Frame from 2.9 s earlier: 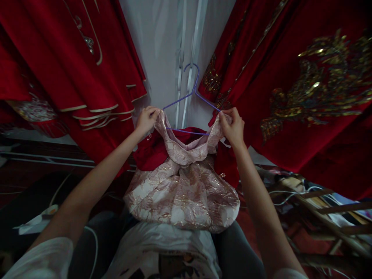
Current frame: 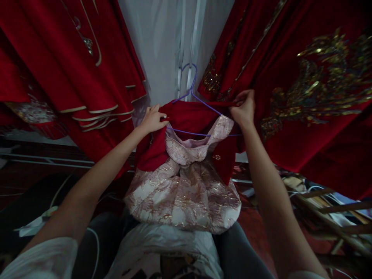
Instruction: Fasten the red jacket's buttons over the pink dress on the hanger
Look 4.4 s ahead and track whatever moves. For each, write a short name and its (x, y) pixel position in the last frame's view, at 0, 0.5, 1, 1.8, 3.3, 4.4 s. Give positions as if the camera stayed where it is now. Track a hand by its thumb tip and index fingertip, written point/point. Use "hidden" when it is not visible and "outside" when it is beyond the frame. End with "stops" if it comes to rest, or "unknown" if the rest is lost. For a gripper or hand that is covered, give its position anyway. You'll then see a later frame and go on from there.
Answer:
red jacket with flower buttons: (186, 119) (187, 118) (188, 120) (192, 129) (193, 138) (193, 140)
left hand: (168, 122)/(167, 121) (170, 124)/(168, 124) (172, 127)/(170, 124) (193, 134)/(194, 133) (191, 136)/(188, 133) (194, 133)/(192, 132)
right hand: (230, 105)/(236, 95) (258, 122)/(254, 115) unknown

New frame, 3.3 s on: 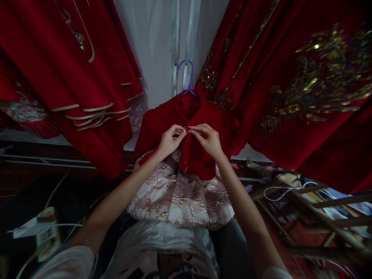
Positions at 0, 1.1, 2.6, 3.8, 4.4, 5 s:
left hand: (187, 133)/(184, 131) (190, 131)/(188, 130) (187, 134)/(188, 131) (190, 132)/(191, 131) (188, 137)/(189, 131) (186, 147)/(185, 148)
right hand: (194, 131)/(189, 128) (194, 129)/(192, 126) (190, 130)/(193, 128) (192, 131)/(193, 128) (191, 149)/(193, 133) (182, 154)/(190, 135)

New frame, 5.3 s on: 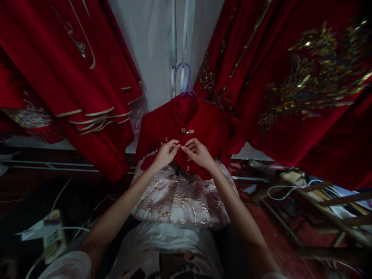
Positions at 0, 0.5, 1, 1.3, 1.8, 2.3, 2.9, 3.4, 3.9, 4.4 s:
left hand: (181, 146)/(181, 146) (174, 151)/(175, 150) (175, 149)/(173, 136) (162, 147)/(167, 138) (172, 147)/(170, 140) (162, 138)/(162, 137) (166, 142)/(165, 137) (164, 142)/(163, 140) (163, 140)/(162, 139) (162, 139)/(160, 138)
right hand: (183, 148)/(187, 146) (175, 154)/(178, 149) (181, 149)/(183, 146) (186, 145)/(185, 141) (183, 146)/(182, 143) (182, 148)/(180, 144) stops

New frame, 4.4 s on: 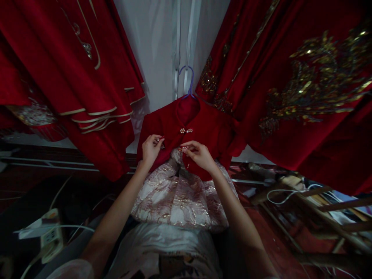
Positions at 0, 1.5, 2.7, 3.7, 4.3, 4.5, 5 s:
left hand: (163, 140)/(162, 139) (169, 145)/(167, 141) (162, 163)/(162, 158) (176, 172)/(180, 166) (170, 166)/(171, 164) (169, 166)/(170, 165) (171, 162)/(170, 162)
right hand: (183, 150)/(181, 146) (170, 142)/(169, 140) (187, 157)/(184, 156) (191, 158)/(195, 154) (188, 164)/(189, 160) (181, 165)/(183, 161) (174, 160)/(174, 159)

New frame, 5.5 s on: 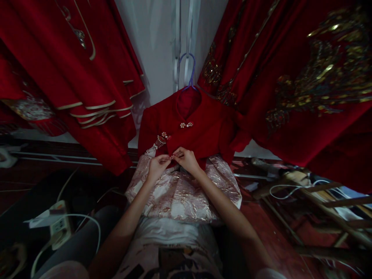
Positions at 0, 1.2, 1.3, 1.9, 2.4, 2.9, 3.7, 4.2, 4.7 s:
left hand: (171, 159)/(171, 158) (172, 159)/(169, 158) (172, 159)/(169, 158) (173, 159)/(169, 158) (169, 149)/(168, 146) (168, 140)/(170, 139) (188, 128)/(190, 124) (191, 127)/(191, 125) unknown
right hand: (173, 156)/(174, 155) (176, 158)/(176, 154) (175, 158)/(175, 155) (174, 158)/(174, 157) (181, 165)/(181, 163) (188, 163)/(188, 161) (194, 171)/(192, 168) (194, 160)/(191, 156) (177, 116)/(186, 110)

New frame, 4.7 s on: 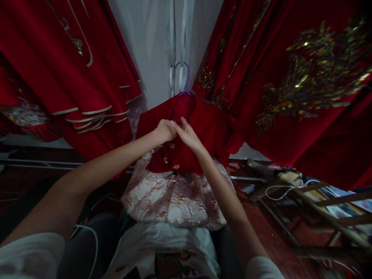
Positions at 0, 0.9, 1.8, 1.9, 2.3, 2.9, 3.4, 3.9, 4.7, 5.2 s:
pink brocade dress: (177, 198) (177, 198) (177, 198) (179, 182) (179, 182) (179, 182) (180, 187) (181, 187) (182, 187) (179, 184)
red jacket with flower buttons: (186, 137) (183, 113) (151, 146) (149, 150) stops
right hand: (172, 121)/(182, 115) (212, 116)/(218, 115) (219, 108)/(221, 120) (222, 109)/(221, 122) (224, 117)/(224, 113) (238, 122)/(237, 125) (215, 148)/(214, 151) (240, 135)/(239, 134) (221, 113)/(220, 114) (215, 113)/(216, 116)

